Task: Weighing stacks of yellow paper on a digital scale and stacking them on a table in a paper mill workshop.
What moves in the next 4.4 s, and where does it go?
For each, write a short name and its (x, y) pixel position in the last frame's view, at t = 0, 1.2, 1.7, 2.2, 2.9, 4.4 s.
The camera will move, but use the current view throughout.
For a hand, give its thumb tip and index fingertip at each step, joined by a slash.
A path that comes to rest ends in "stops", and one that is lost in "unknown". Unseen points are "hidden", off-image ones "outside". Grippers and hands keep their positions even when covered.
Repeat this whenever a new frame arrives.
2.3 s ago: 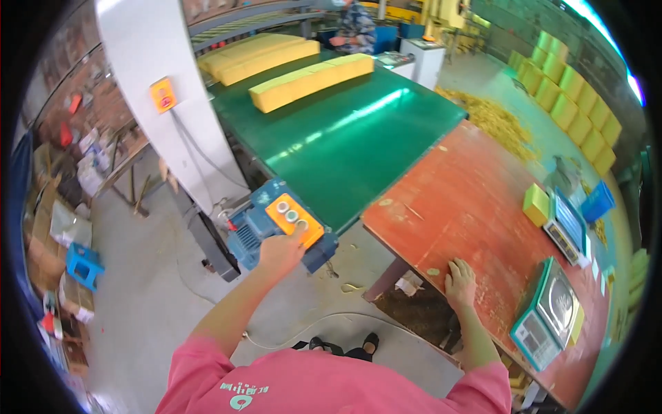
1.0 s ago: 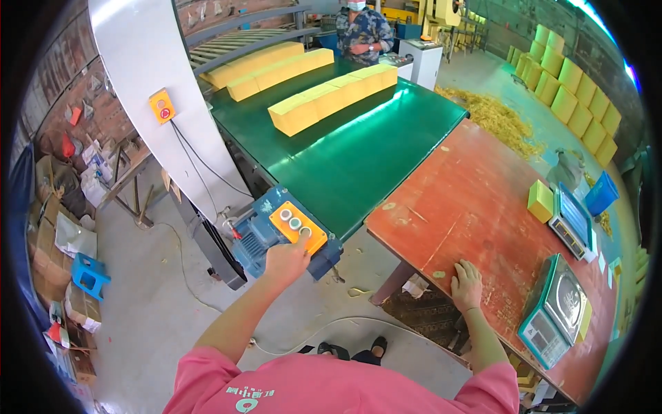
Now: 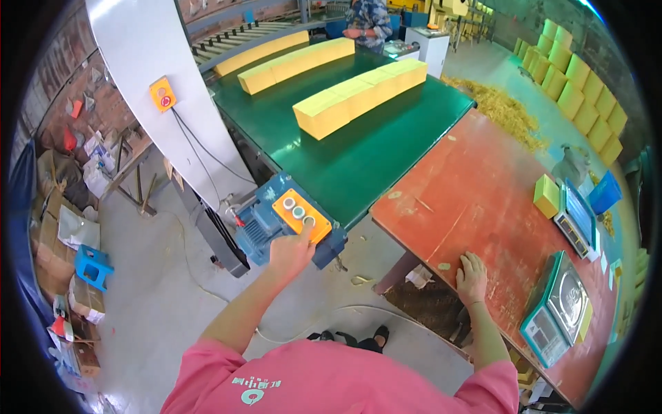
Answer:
left hand: (312, 246)/(309, 222) (308, 245)/(306, 220) (308, 245)/(306, 219) (308, 245)/(306, 219) (307, 245)/(305, 218) (295, 243)/(296, 222)

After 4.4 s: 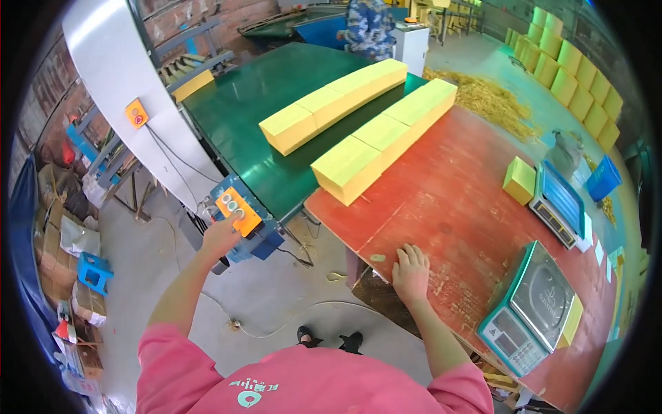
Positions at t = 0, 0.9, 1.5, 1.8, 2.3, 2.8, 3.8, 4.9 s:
stack of yellow paper: (346, 171) (346, 171) (346, 171) (346, 171) (346, 171) (376, 195) (518, 274) (555, 297)
left hand: (237, 235)/(239, 216) (234, 233)/(235, 213) (235, 233)/(237, 213) (234, 232)/(236, 213) (234, 225)/(236, 212) (390, 187)/(394, 162) (501, 271)/(504, 271) (465, 232)/(449, 206)
right hand: (398, 264)/(403, 251) (396, 263)/(400, 250) (397, 264)/(401, 251) (404, 262)/(404, 252) (416, 262)/(414, 256) (427, 265)/(428, 259) (520, 338)/(548, 312) (577, 345)/(585, 331)

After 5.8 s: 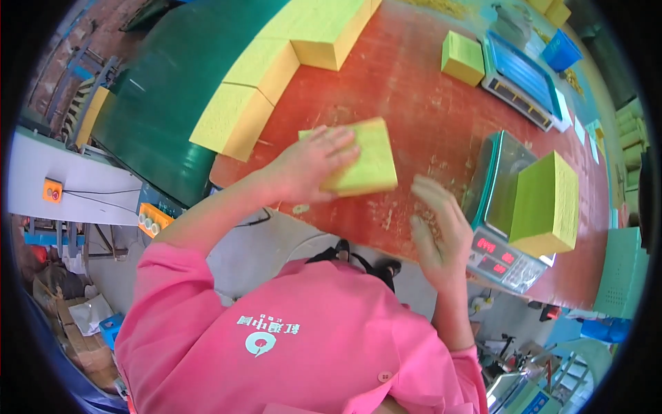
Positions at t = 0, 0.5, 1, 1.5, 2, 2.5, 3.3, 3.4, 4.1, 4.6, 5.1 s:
stack of yellow paper: (355, 158) (355, 215) (342, 244) (366, 252) (587, 202) (537, 219) (386, 224) (382, 221) (390, 197) (350, 233) (324, 234)
left hand: (331, 189)/(355, 144) (296, 237)/(308, 232) (302, 262)/(318, 246) (332, 272)/(345, 247) (577, 180)/(573, 176) (485, 210)/(482, 179) (389, 210)/(395, 173) (384, 205)/(398, 173) (307, 192)/(310, 186) (312, 245)/(324, 232) (294, 247)/(308, 234)
right hand: (421, 221)/(422, 193) (378, 209)/(382, 191) (369, 250)/(384, 238) (428, 263)/(423, 247) (592, 240)/(581, 214) (562, 267)/(557, 227) (406, 269)/(389, 243) (389, 267)/(376, 246) (411, 184)/(412, 176) (375, 240)/(387, 235) (377, 266)/(374, 260)

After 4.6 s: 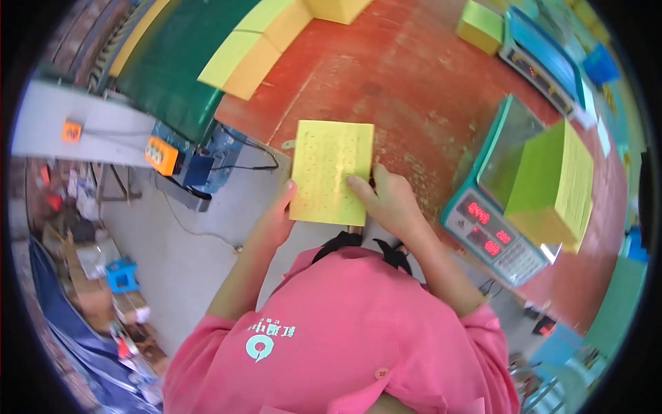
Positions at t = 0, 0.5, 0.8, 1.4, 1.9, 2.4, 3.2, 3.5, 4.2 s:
stack of yellow paper: (332, 173) (313, 175) (329, 194) (363, 178) (358, 171) (352, 173) (622, 191) (616, 189) (596, 167)
left hand: (291, 178)/(310, 171) (277, 181)/(295, 172) (290, 197)/(309, 185) (366, 155)/(388, 135) (290, 170)/(297, 163) (331, 193)/(336, 178) (616, 143)/(600, 135) (615, 148)/(596, 136) (566, 114)/(560, 115)
right hand: (354, 180)/(372, 182) (360, 216)/(360, 210) (382, 211)/(379, 203) (389, 159)/(391, 133) (390, 178)/(395, 169) (382, 194)/(391, 176) (611, 197)/(598, 179) (604, 192)/(592, 180) (607, 196)/(595, 168)

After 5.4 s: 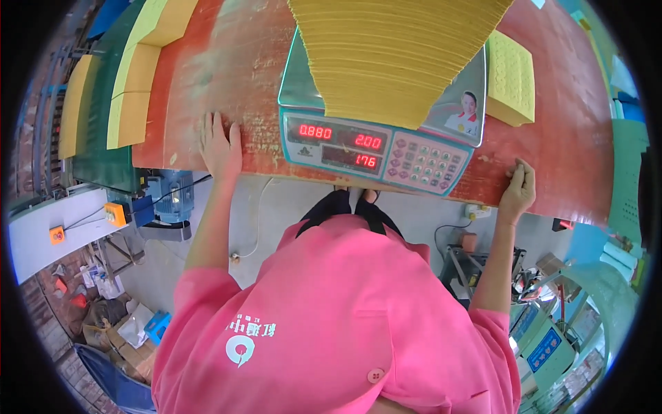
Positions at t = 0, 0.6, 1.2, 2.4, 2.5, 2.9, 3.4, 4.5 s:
left hand: (234, 127)/(216, 113) (207, 117)/(218, 115) (493, 102)/(507, 80) (509, 102)/(506, 92) (514, 104)/(510, 94) (421, 240)/(437, 232) outside (157, 29)/(159, 28)
right hand: (520, 166)/(516, 159) (519, 167)/(517, 162) (504, 167)/(507, 164) (539, 126)/(526, 120) (544, 116)/(530, 110) (516, 165)/(513, 158) (494, 177)/(501, 171) (496, 174)/(504, 170)

